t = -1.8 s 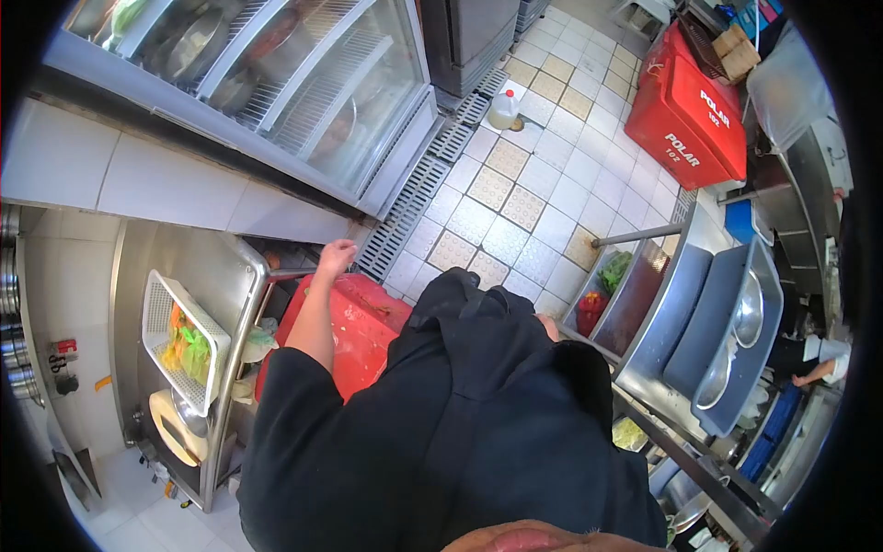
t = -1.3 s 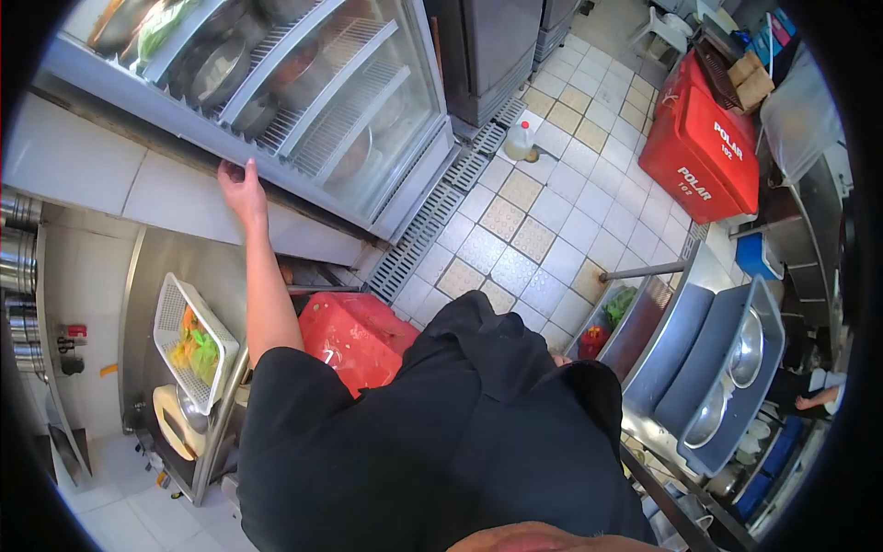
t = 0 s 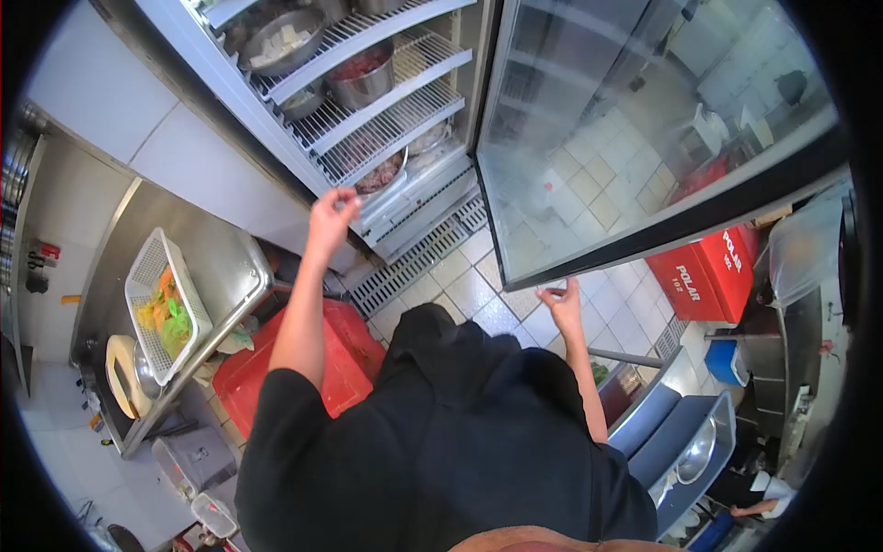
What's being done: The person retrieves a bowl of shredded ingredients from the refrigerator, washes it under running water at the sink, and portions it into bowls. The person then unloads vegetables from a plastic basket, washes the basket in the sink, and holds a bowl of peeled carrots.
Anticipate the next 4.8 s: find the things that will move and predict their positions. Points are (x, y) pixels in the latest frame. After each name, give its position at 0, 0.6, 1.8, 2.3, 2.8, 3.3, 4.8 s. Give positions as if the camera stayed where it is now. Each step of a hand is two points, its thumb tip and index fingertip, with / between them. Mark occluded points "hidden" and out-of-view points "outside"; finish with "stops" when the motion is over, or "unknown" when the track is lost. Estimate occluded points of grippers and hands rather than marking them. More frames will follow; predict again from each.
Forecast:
glass refrigerator door: (628, 131) (630, 126) (615, 102) (612, 119) (614, 113) (618, 84) (636, 31)
steel pot of red meat: (362, 75) (383, 60) (370, 64) (385, 51) (388, 49) (427, 33) (413, 49)
left hand: (359, 202)/(355, 196) (351, 66)/(361, 91) (344, 81)/(352, 93) (409, 68)/(393, 45) (392, 54)/(393, 40) (410, 34)/(397, 26) outside
right hand: (540, 291)/(563, 270) (601, 241)/(609, 236) (619, 220)/(630, 220) stops

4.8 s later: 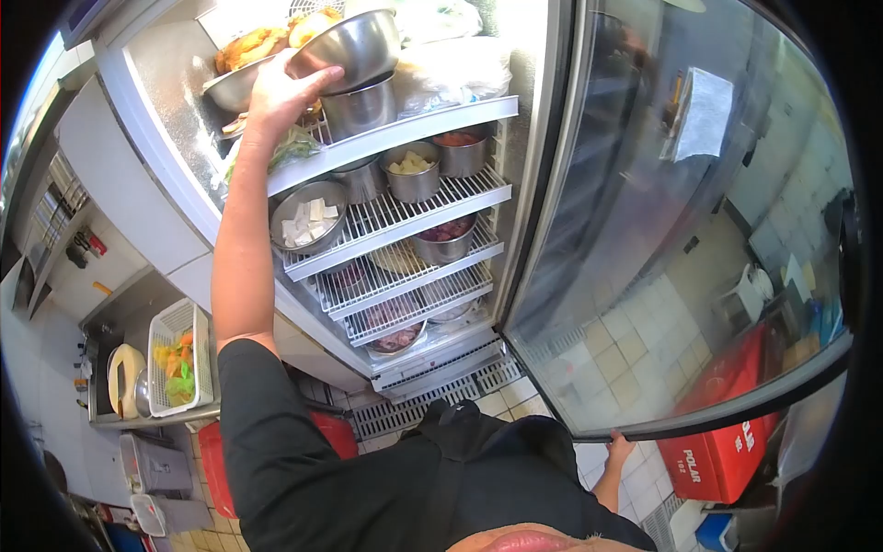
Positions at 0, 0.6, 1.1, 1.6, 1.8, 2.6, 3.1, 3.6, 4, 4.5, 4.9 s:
glass refrigerator door: (679, 235) (682, 253) (675, 250) (676, 258) (678, 258) (659, 329) (658, 308) (382, 235) (382, 235) hidden hidden
steel bowl full of pale yellow shreds: (345, 52) (346, 47) (320, 51) (283, 92) (274, 129) (466, 342) outside (640, 523) (684, 482) (703, 497) (735, 500)
left hand: (339, 72)/(321, 70) (328, 39)/(314, 43) (247, 34)/(255, 35) (253, 127)/(234, 120) (261, 200)/(217, 184) (416, 383)/(392, 362) outside (605, 543)/(617, 529) (666, 481)/(674, 468) (703, 484)/(711, 479) (735, 490)/(737, 491)
right hand: (614, 433)/(625, 429) (606, 438)/(619, 435) (605, 436)/(612, 436) (541, 419)/(543, 419) (557, 436)/(557, 437) (599, 451)/(614, 446) (601, 507)/(604, 490) (646, 541)/(651, 522) (679, 504)/(694, 493) (716, 493)/(726, 486) (742, 503)/(750, 500)

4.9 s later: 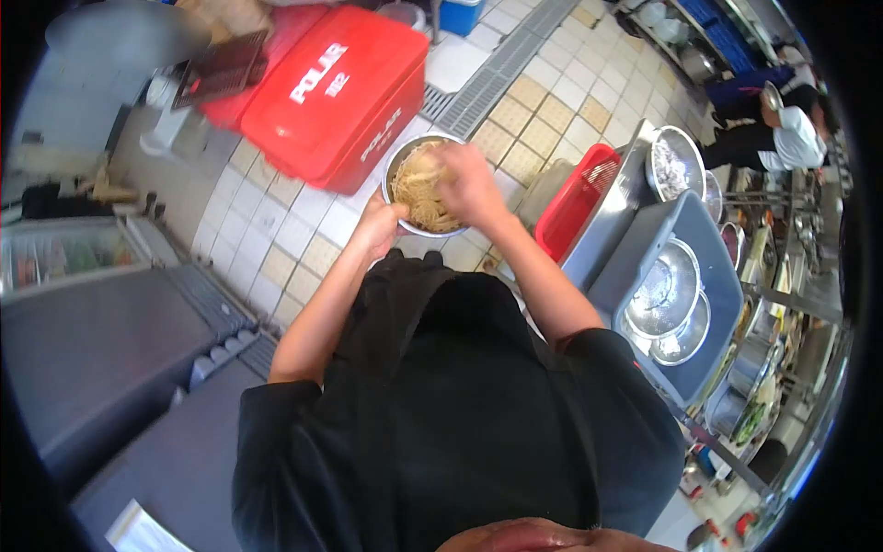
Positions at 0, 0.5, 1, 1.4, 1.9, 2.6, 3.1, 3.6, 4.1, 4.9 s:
steel bowl full of pale yellow shreds: (430, 185) (499, 61) (571, 10) outside outside outside outside outside outside outside
left hand: (410, 214)/(411, 178) (468, 67)/(482, 57) outside outside outside unknown
right hand: (439, 181)/(432, 150) (536, 50)/(552, 45) (578, 32)/(572, 29) outside outside outside outside outside outside outside

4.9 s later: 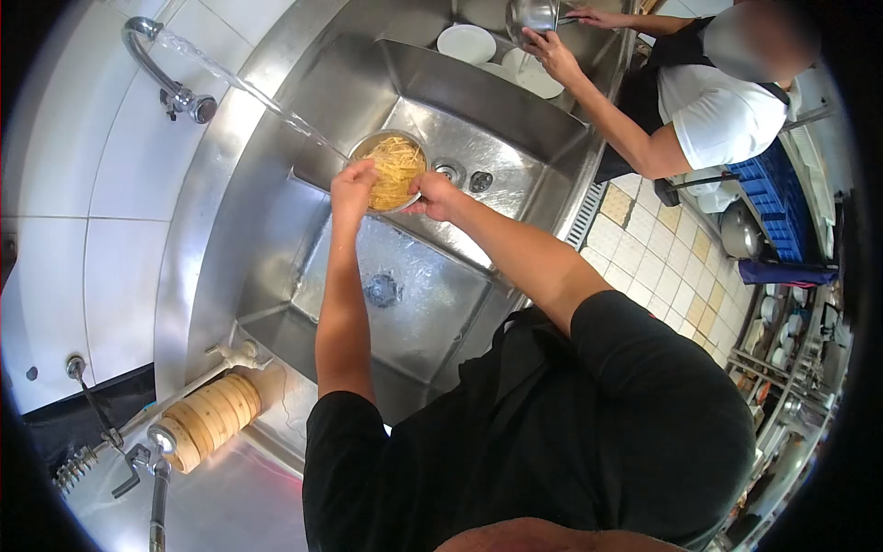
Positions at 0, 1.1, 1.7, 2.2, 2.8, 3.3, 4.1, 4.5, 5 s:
steel bowl full of pale yellow shreds: (388, 170) (396, 179) (406, 178) (461, 180) (500, 189) (524, 186) (568, 204) (685, 327) (721, 403)
left hand: (375, 172)/(375, 164) (285, 131)/(287, 127) (214, 87)/(219, 109) (478, 202)/(470, 153) (520, 199)/(502, 157) (553, 196)/(522, 155) (574, 203)/(566, 173) (697, 337)/(704, 324) (634, 321)/(635, 310)
right hand: (410, 189)/(402, 178) (422, 195)/(415, 189) (432, 193)/(427, 185) (485, 204)/(479, 195) (524, 214)/(521, 194) (546, 208)/(557, 174) (588, 219)/(588, 202) (674, 340)/(673, 319) (710, 421)/(713, 409)

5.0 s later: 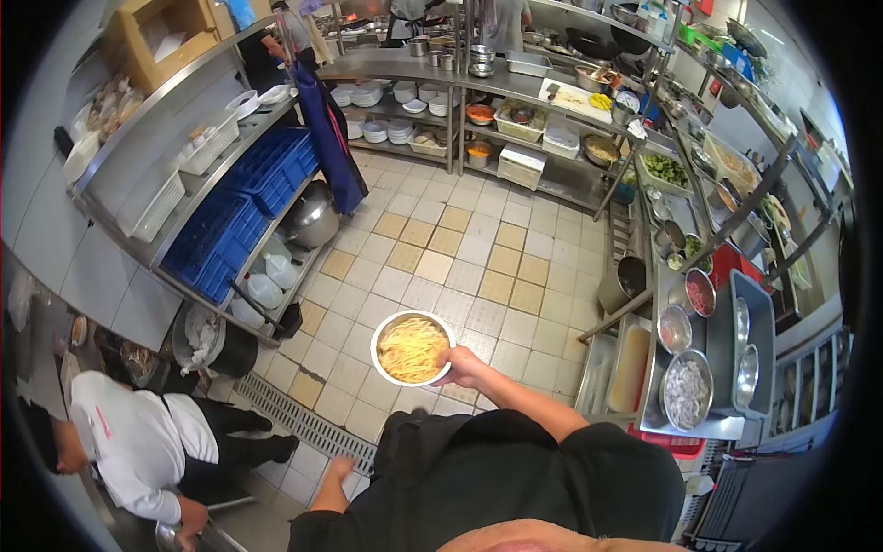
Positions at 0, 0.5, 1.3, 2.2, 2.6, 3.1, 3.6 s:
steel bowl full of pale yellow shreds: (414, 348) (504, 244) (445, 100) (476, 29) (472, 7) outside outside
steel bowl partly filled with yellow shreds: hidden hidden hidden outside outside outside (408, 6)
bunch of yellow shredded strips: hidden hidden hidden hidden outside outside (407, 5)
left hand: (357, 458)/(351, 451) (365, 335)/(358, 343) (430, 111)/(435, 112) outside outside (405, 2)/outside (397, 15)/(397, 10)
right hand: (439, 364)/(428, 353) (516, 262)/(511, 261) (457, 97)/(462, 103) (479, 39)/(488, 36) (474, 13)/(485, 10) outside outside

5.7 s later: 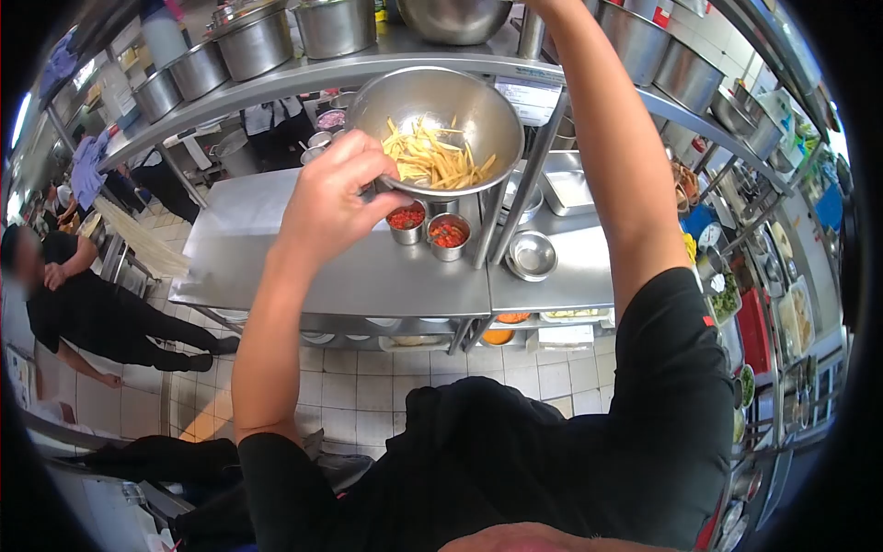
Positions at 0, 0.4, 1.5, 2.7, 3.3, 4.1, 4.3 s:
steel bowl partly filled with yellow shreds: (433, 132) (437, 181) (453, 213) (542, 343) (649, 441) outside outside
bunch of yellow shredded strips: (436, 156) (447, 203) hidden hidden hidden hidden hidden
steel bowl of carrot strips: hidden hidden hidden hidden (653, 450) outside outside
left hand: (399, 204)/(390, 179) (400, 240)/(396, 222) (423, 261)/(426, 251) (538, 371)/(542, 363) (631, 442)/(637, 441) (691, 551)/(695, 551) (697, 528)/(697, 528)
right hand: outside (435, 228)/(450, 237) (619, 220)/(606, 209) (589, 308)/(590, 305) (655, 472)/(655, 472) outside outside

